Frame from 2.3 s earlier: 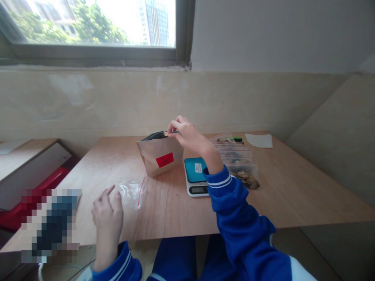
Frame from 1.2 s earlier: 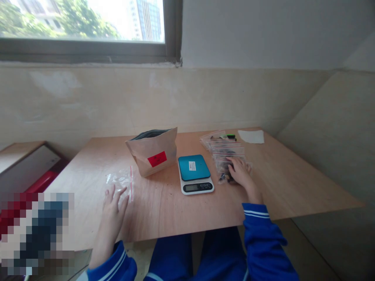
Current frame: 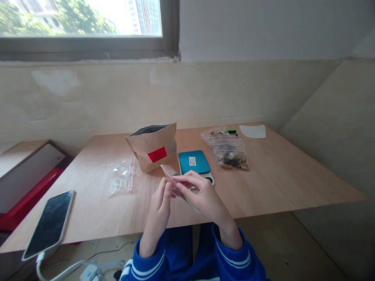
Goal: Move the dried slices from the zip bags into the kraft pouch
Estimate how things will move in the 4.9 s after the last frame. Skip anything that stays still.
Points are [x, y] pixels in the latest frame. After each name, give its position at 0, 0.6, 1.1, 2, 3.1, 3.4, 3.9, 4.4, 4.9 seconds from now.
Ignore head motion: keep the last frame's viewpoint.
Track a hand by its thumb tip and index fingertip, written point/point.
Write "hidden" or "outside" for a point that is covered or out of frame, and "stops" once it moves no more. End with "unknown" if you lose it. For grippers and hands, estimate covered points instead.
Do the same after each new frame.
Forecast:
clear zip bag of dried slices: [175, 178] [168, 183] [187, 185] [177, 182] [178, 187] [172, 187] [160, 183] [144, 180] [138, 180]
dark dried slices: hidden hidden hidden hidden hidden [180, 181] [174, 152] [153, 127] hidden
tan dried slice with dark tip: hidden hidden hidden hidden hidden hidden [172, 163] [175, 187] [175, 187]
left hand: [172, 183]/[179, 190] [172, 185]/[174, 189] [173, 190]/[169, 203] [163, 179]/[172, 174] [162, 180]/[174, 173] [158, 177]/[171, 171] [146, 177]/[163, 173] [133, 182]/[149, 175] [126, 185]/[142, 176]
right hand: [178, 185]/[170, 178] [174, 183]/[175, 177] [198, 167]/[200, 164] [197, 171]/[190, 172] [177, 185]/[172, 185] [180, 179]/[176, 174] [175, 148]/[175, 141] [154, 123]/[149, 119] [166, 127]/[159, 129]

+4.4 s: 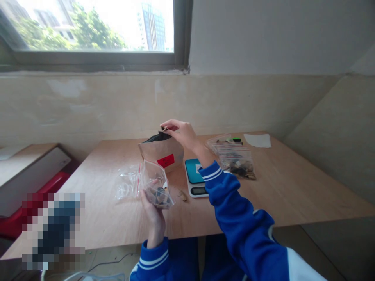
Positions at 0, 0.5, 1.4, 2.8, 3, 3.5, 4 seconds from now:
clear zip bag of dried slices: [156, 186] [149, 186] [147, 187] [164, 186] [163, 187] [163, 186] [159, 185]
tan dried slice with dark tip: [182, 195] [182, 195] [174, 180] hidden hidden hidden hidden
left hand: [142, 188]/[156, 181] [134, 191]/[149, 181] [132, 191]/[148, 182] [143, 189]/[156, 181] [144, 189]/[156, 181] [145, 189]/[159, 181] [138, 188]/[153, 183]
right hand: [165, 130]/[161, 127] [177, 134]/[170, 136] [174, 183]/[172, 179] [178, 192]/[167, 194] [175, 198]/[172, 192] [176, 199]/[176, 193] [178, 151]/[175, 141]

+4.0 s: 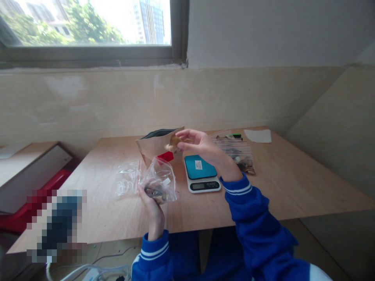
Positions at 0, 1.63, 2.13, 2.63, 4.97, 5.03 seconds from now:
clear zip bag of dried slices: [159, 182] [167, 188] [167, 188] [166, 188] [153, 184] [150, 184]
golden brown dried slices: hidden hidden hidden hidden [163, 179] [166, 170]
left hand: [138, 185]/[153, 180] [148, 180]/[161, 178] [147, 179]/[164, 177] [148, 179]/[161, 176] [127, 185]/[147, 177] [125, 186]/[146, 177]
right hand: [176, 147]/[173, 138] [166, 199]/[155, 195] [165, 191]/[160, 196] [163, 188]/[155, 192] [167, 177]/[163, 174] [170, 169]/[166, 166]

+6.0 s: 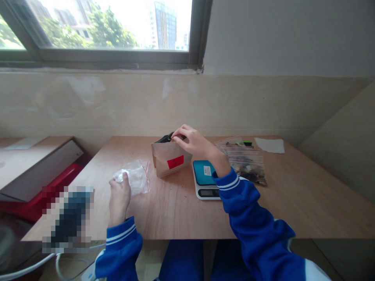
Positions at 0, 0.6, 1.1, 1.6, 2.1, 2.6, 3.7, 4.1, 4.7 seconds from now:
clear zip bag of dried slices: [131, 179] [130, 181] [134, 177] [138, 188] [137, 180] [137, 175] stops
clear zip bag of dried slices: [248, 169] [248, 169] [248, 169] [248, 169] [248, 169] [249, 170] [271, 183] [204, 189] [215, 194]
left hand: [125, 172]/[120, 176] [118, 179]/[104, 182] [126, 178]/[112, 171] [127, 173]/[127, 170] [129, 186]/[121, 176] [122, 173]/[118, 165] [140, 173]/[142, 173] [200, 192]/[204, 199] [197, 203]/[193, 221]
right hand: [175, 137]/[172, 140] [175, 137]/[172, 140] [138, 196]/[147, 179] [139, 198]/[146, 193] [153, 185]/[156, 183] [240, 169]/[234, 164] [278, 173]/[274, 177] [203, 190]/[205, 197] [223, 175]/[225, 183]

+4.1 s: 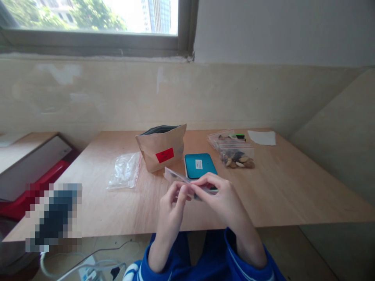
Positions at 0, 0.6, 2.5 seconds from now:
clear zip bag of dried slices: [186, 183] [198, 187] [172, 199]
left hand: [188, 185]/[192, 193] [184, 197]/[181, 214] [160, 189]/[169, 181]
right hand: [191, 183]/[193, 190] [211, 168]/[214, 176] [177, 198]/[173, 193]

